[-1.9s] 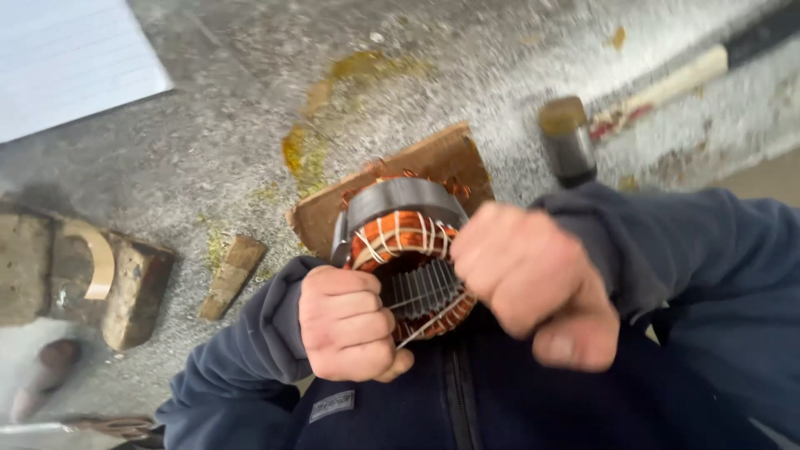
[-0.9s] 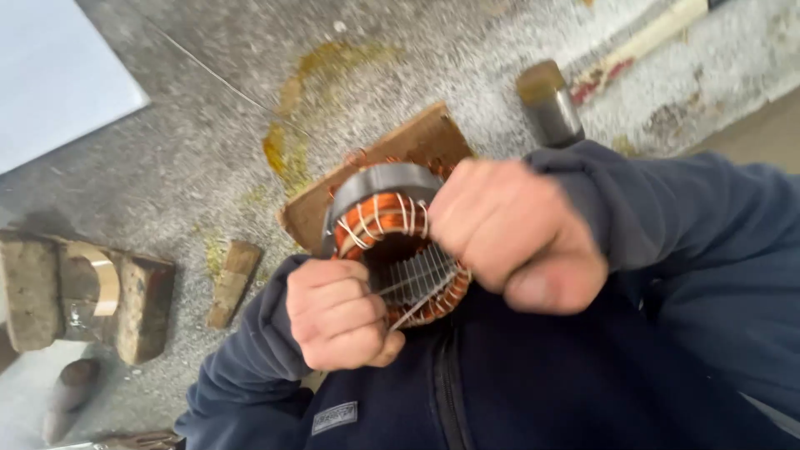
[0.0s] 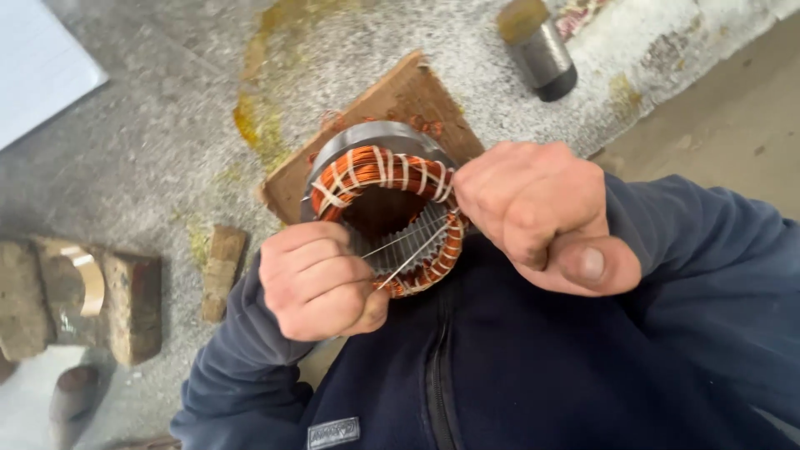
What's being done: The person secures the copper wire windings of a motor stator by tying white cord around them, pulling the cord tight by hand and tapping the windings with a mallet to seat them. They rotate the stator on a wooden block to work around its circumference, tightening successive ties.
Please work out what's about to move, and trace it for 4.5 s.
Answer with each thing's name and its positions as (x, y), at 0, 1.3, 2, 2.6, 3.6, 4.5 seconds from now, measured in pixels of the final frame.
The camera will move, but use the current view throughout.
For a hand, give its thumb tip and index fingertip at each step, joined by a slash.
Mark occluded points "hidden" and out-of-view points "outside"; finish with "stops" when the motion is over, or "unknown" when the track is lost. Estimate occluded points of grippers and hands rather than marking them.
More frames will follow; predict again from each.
motor stator with copper windings: (385, 206) (388, 209) (352, 209) (371, 259) (347, 221) (347, 220)
white lacing cord: (410, 256) (413, 259) (431, 269) (542, 218) (470, 284) (493, 249)
left hand: (388, 273)/(356, 285) (377, 266)/(352, 283) (445, 289)/(382, 330) (583, 223)/(533, 245) (427, 249)/(403, 250) (417, 249)/(410, 252)
right hand: (588, 259)/(545, 254) (583, 264)/(551, 270) (450, 92)/(429, 61) (628, 264)/(553, 230) (567, 331)/(583, 286) (496, 191)/(480, 185)

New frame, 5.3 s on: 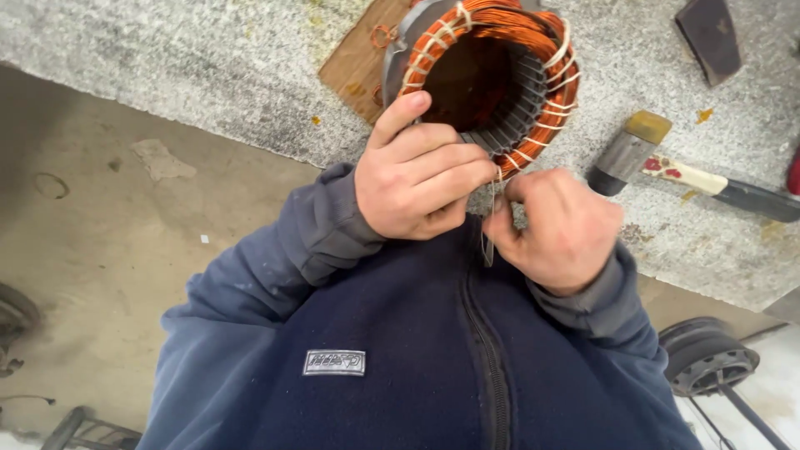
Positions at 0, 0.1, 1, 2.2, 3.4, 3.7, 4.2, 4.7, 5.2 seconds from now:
motor stator with copper windings: (481, 85) (486, 89) (486, 89) (497, 118) (511, 107) (524, 142) (572, 153) (628, 112) (597, 125)
white lacing cord: (490, 231) (493, 222) (532, 219) (530, 243) (554, 244) (583, 249) (675, 215) (704, 188) (630, 117)
soft-faced mallet: (660, 167) (660, 167) (660, 167) (660, 167) (660, 167) (660, 167) (660, 167) (660, 167) (611, 163)
left hand: (462, 177)/(490, 165) (463, 182)/(494, 170) (474, 181)/(497, 170) (497, 175)/(482, 164) (519, 134)/(476, 118) (549, 171)/(507, 155) (619, 205)/(627, 186) (645, 194)/(639, 170) (607, 133)/(583, 127)
right hand: (505, 193)/(518, 190) (505, 202)/(514, 192) (553, 275)/(546, 266) (640, 255)/(585, 256) (644, 274)/(608, 269) (695, 275)/(643, 264) (799, 289)/(722, 266) (785, 179)/(739, 192) (646, 214)/(668, 184)

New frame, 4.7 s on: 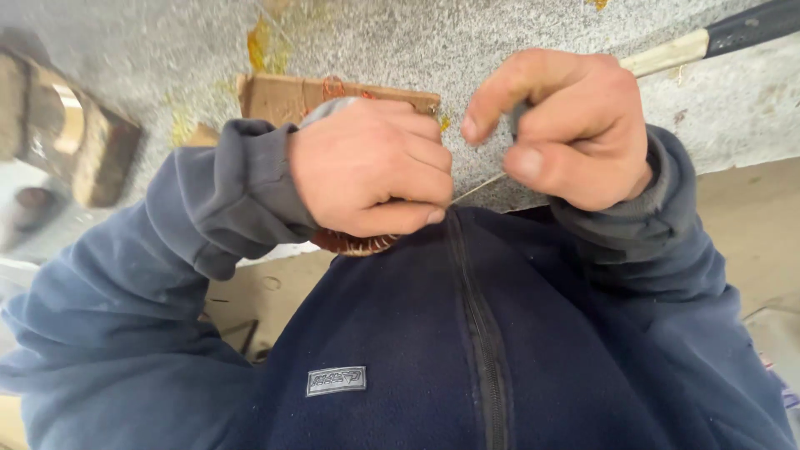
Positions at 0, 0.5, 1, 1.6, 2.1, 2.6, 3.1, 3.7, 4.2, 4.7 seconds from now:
motor stator with copper windings: (362, 175) (366, 184) (359, 194) (368, 168) (371, 159) (377, 165) (344, 200) (302, 246) (301, 234) (305, 187)
white lacing cord: (475, 189) (412, 141) (410, 165) (376, 204) (345, 193) (352, 197) (341, 177) hidden hidden (291, 181)
soft-faced mallet: (650, 60) (555, 91) (490, 192) (519, 131) (479, 151) (463, 170) (451, 261) (365, 227) (383, 206) (601, 114)
left hand: (434, 217)/(418, 200) (373, 189)/(359, 191) (373, 220)/(345, 213) (363, 237)/(320, 224) (345, 236)/(312, 226) (355, 255)/(307, 242) (327, 207)/(282, 194) (330, 208)/(309, 196) (322, 208)/(301, 194) (291, 204)/(267, 193)
right hand: (514, 158)/(522, 167) (622, 125)/(615, 87) (507, 219)/(502, 192) (500, 193)/(506, 133) (488, 202)/(488, 147) (490, 214)/(493, 155) (477, 274)/(476, 241) (387, 281)/(379, 235) (411, 263)/(396, 211) (579, 177)/(582, 136)

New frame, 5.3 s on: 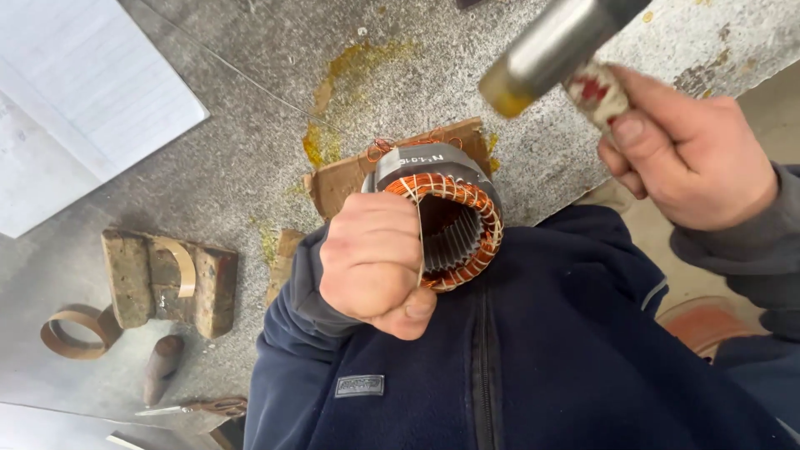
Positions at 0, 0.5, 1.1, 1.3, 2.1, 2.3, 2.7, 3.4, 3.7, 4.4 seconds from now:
motor stator with copper windings: (435, 215) (428, 199) (421, 174) (425, 173) (431, 194) (423, 184) (418, 185) (422, 185) (425, 186) (444, 228)
white lacing cord: (420, 244) (415, 238) (417, 216) (418, 215) (453, 234) (449, 224) (443, 223) (441, 223) (435, 225) hidden
soft-faced mallet: (588, 81) (497, 90) (525, 135) (542, 129) (505, 73) (476, 140) (463, 158) (532, 166) (558, 100) (560, 30)
left hand: (430, 279)/(387, 284) (426, 277)/(383, 283) (431, 289)/(389, 287) (431, 284)/(388, 285) (454, 324)/(422, 316) (443, 308)/(431, 298) (440, 302)/(426, 295) (463, 294)/(426, 300) (497, 303)/(441, 309) (434, 108)/(402, 144)
right hand: (602, 153)/(570, 102) (547, 129)/(505, 80) (567, 165)/(527, 120) (573, 177)/(535, 129) (557, 119)/(505, 93) (552, 134)/(496, 112) (539, 140)/(482, 119) (596, 154)/(562, 123) (606, 115)/(581, 88) (412, 151)/(405, 157)

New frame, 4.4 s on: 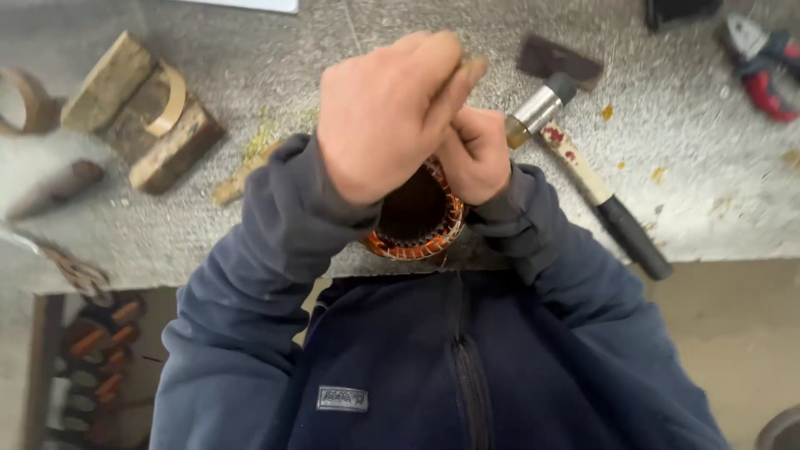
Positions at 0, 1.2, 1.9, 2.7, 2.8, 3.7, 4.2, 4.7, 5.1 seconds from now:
motor stator with copper windings: (412, 206) (371, 197) (365, 203) (355, 189) (354, 186) (362, 185) (362, 187) (361, 184) (350, 183)
white lacing cord: hidden (427, 240) (440, 226) (443, 243) (442, 250) (422, 240) (447, 241) (465, 213) (390, 230)
left hand: (477, 79)/(439, 96) (432, 232)/(404, 224) (418, 240)/(397, 241) (398, 234)/(395, 233) (399, 234)/(394, 230) (410, 228)/(401, 229) (412, 228)/(401, 229) (411, 223)/(401, 228) (408, 220)/(396, 221)
right hand: (428, 133)/(419, 136) (500, 220)/(505, 254) (515, 211)/(518, 242) (536, 250)/(539, 230) (477, 250)/(480, 235) (440, 231)/(447, 208) (493, 268)/(497, 261) (497, 229)/(500, 230) (348, 200)/(360, 206)

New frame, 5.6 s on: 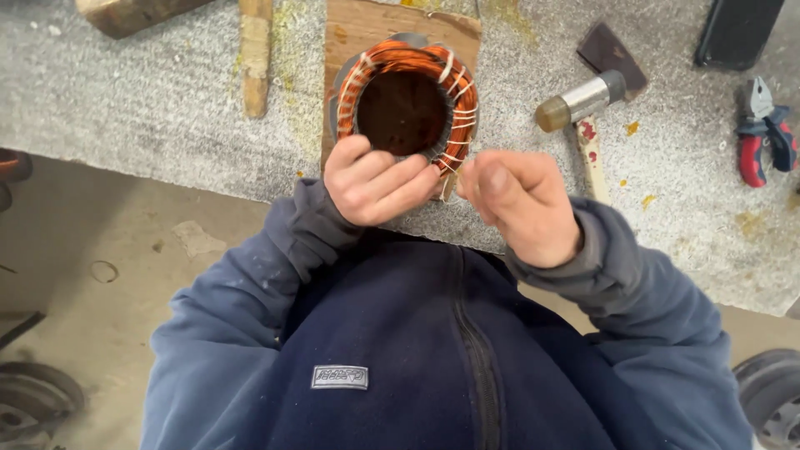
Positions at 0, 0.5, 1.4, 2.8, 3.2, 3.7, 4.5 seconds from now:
white lacing cord: (450, 183) (439, 212) (442, 227) (455, 211) (486, 216) (439, 187) (485, 194)
left hand: (426, 174)/(429, 167) (442, 183)/(423, 151) (443, 171)/(399, 144) (432, 186)/(425, 176) (431, 180)/(422, 175) (432, 178)/(425, 171) (440, 180)/(430, 171)
right hand: (497, 168)/(483, 211) (494, 164)/(480, 195) (509, 237)/(488, 235) (498, 288)/(483, 268) (536, 226)/(538, 208) (456, 178)/(466, 173) (508, 262)/(498, 232)

